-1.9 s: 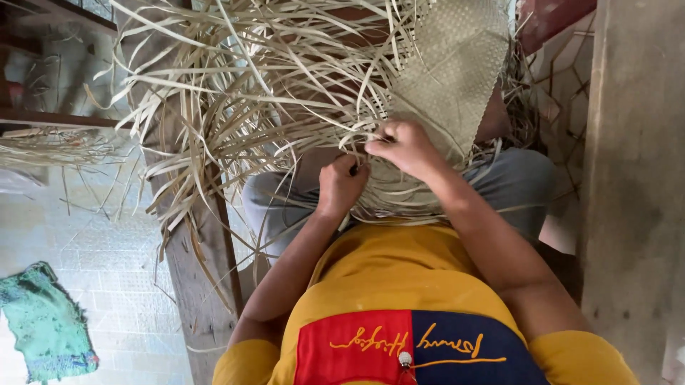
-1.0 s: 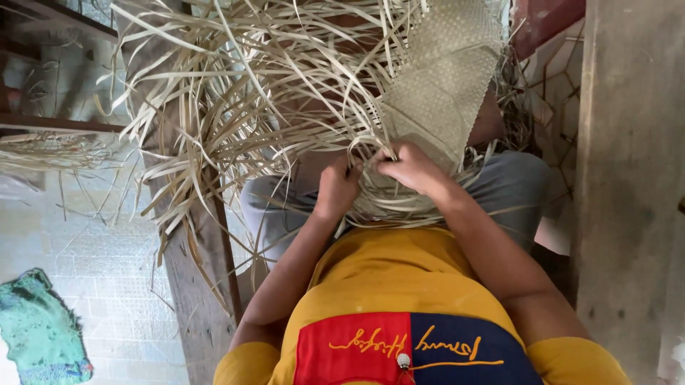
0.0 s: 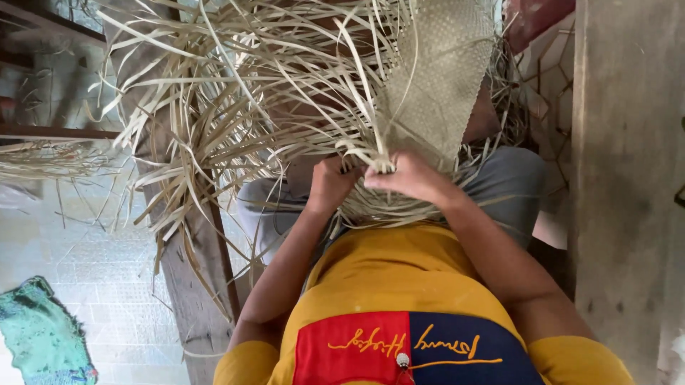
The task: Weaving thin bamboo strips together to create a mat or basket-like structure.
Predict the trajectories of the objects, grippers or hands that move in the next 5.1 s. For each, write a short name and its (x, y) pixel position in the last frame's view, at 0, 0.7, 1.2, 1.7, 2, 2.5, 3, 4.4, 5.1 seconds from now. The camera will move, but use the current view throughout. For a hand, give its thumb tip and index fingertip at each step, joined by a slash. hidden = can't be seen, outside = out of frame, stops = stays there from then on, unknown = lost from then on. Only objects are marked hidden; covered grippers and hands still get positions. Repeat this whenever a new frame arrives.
left hand: (361, 168)/(355, 178) (364, 169)/(354, 174) (368, 168)/(361, 176) (362, 166)/(360, 172) (359, 165)/(364, 162) (365, 170)/(360, 168) (364, 163)/(355, 168) (215, 55)/(204, 51) (330, 177)/(335, 172)
right hand: (360, 190)/(386, 190) (362, 151)/(374, 158) (358, 154)/(372, 147) (371, 187)/(392, 186) (377, 175)/(399, 182) (362, 142)/(372, 124) (361, 141)/(369, 136) (390, 196)/(391, 204) (377, 142)/(377, 135)

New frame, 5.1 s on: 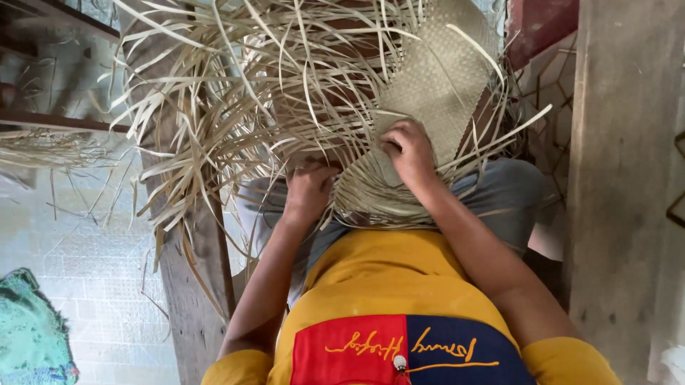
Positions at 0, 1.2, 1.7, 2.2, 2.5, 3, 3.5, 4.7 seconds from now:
left hand: (333, 177)/(338, 172) (363, 180)/(375, 173) (351, 146)/(350, 141) (340, 144)/(342, 131) (297, 109)/(294, 102) (368, 153)/(370, 142) (247, 101)/(250, 104) (307, 177)/(312, 174)
right hand: (381, 145)/(382, 137) (365, 152)/(371, 148) (368, 153)/(371, 149) (360, 155)/(367, 152) (363, 154)/(364, 150) (370, 150)/(375, 151) (365, 156)/(364, 152) (364, 157)/(365, 154)

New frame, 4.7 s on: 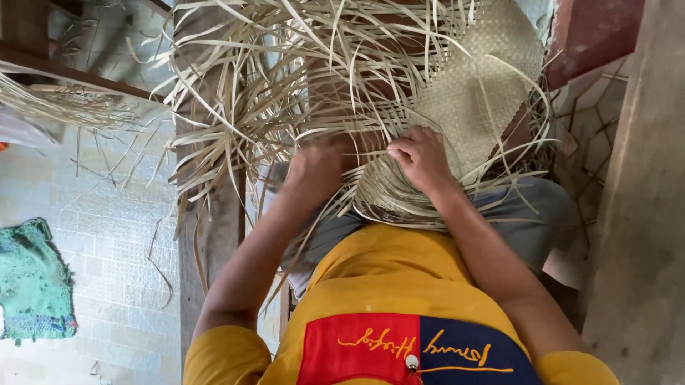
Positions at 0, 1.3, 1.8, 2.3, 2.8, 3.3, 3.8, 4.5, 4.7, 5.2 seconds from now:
left hand: (331, 164)/(336, 162) (361, 167)/(361, 167) (376, 168)/(361, 169) (362, 175)/(361, 171) (367, 165)/(365, 163) (368, 172)/(368, 168) (365, 175)/(367, 178) (367, 178)/(370, 182) (371, 172)/(375, 173) (371, 168)/(376, 169)
right hand: (390, 152)/(391, 149) (408, 141)/(415, 137) (409, 143)/(413, 138) (408, 143)/(413, 138) (408, 145)/(413, 139) (408, 143)/(413, 138) (396, 148)/(400, 144) (368, 165)/(372, 165) (384, 189)/(385, 189) (398, 167)/(394, 167)

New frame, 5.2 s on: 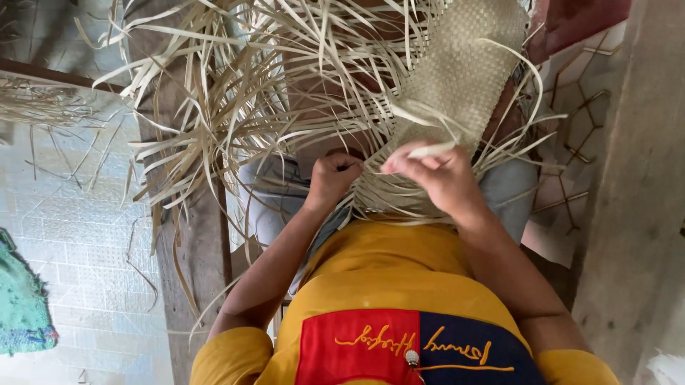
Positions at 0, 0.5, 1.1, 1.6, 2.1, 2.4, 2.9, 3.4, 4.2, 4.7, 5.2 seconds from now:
partly woven bamboo mat with loose strips: (439, 102) (440, 103) (442, 101) (444, 96) (440, 96) (438, 96) (440, 98) (449, 92) stops
left hand: (358, 162)/(363, 162) (346, 165)/(357, 164) (359, 157)/(358, 148) (354, 154)/(358, 153) (355, 155)/(353, 149) (361, 149)/(361, 150) (358, 153)/(356, 158) (367, 150)/(359, 166) (365, 153)/(362, 154) (365, 153)/(370, 151) (374, 155)/(371, 164)
right hand: (390, 165)/(385, 164) (372, 190)/(381, 180) (375, 166)/(373, 160) (371, 134)/(372, 125) (361, 140)/(368, 133) (369, 177)/(374, 178) (377, 172)/(379, 174) (384, 120)/(392, 94) (391, 143)/(404, 144) (381, 161)/(383, 156) (376, 130)/(383, 124)

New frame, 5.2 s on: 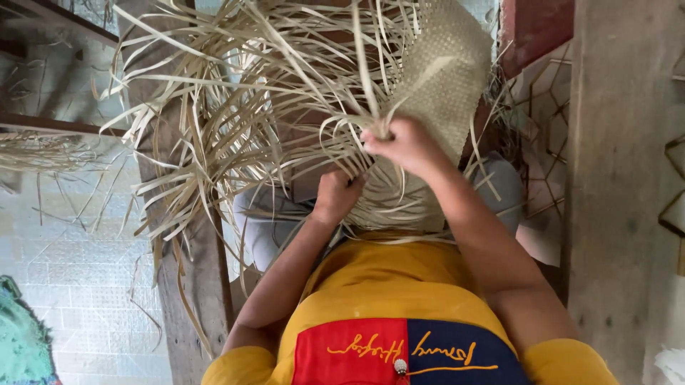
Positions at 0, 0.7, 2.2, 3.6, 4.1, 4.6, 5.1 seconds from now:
left hand: (362, 171)/(360, 180) (361, 164)/(362, 168) (363, 162)/(359, 174) (364, 158)/(361, 154) (369, 160)/(356, 162) (343, 123)/(343, 112) (187, 30)/(219, 44)
right hand: (359, 147)/(365, 141) (377, 157)/(385, 161) (369, 197)/(375, 193) (381, 136)/(391, 137) (427, 132)/(454, 100) (385, 202)/(386, 193) (469, 154)/(474, 142)

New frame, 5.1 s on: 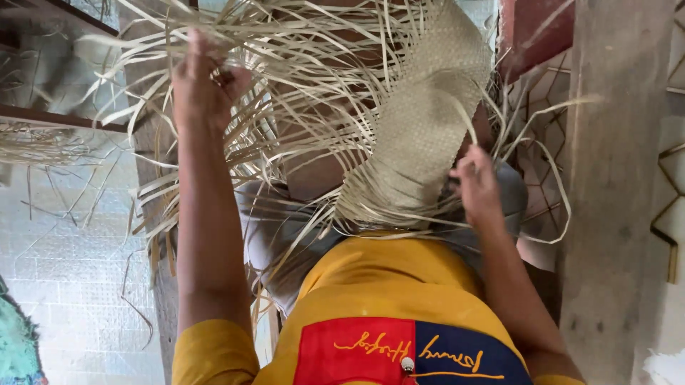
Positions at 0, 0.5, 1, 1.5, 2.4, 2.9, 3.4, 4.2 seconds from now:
left hand: (191, 31)/(222, 45) (334, 178)/(348, 162) (330, 198)/(330, 197) (352, 185)/(342, 176) (363, 171)/(360, 151) (229, 41)/outside (368, 148)/(359, 150) (311, 122)/(316, 118)
right hand: (467, 159)/(472, 147) (384, 153)/(383, 146) (381, 149)/(386, 145) (370, 151)/(367, 149) (364, 149)/(368, 144) (363, 158)/(364, 153) (366, 153)/(364, 150) (360, 158)/(364, 155)

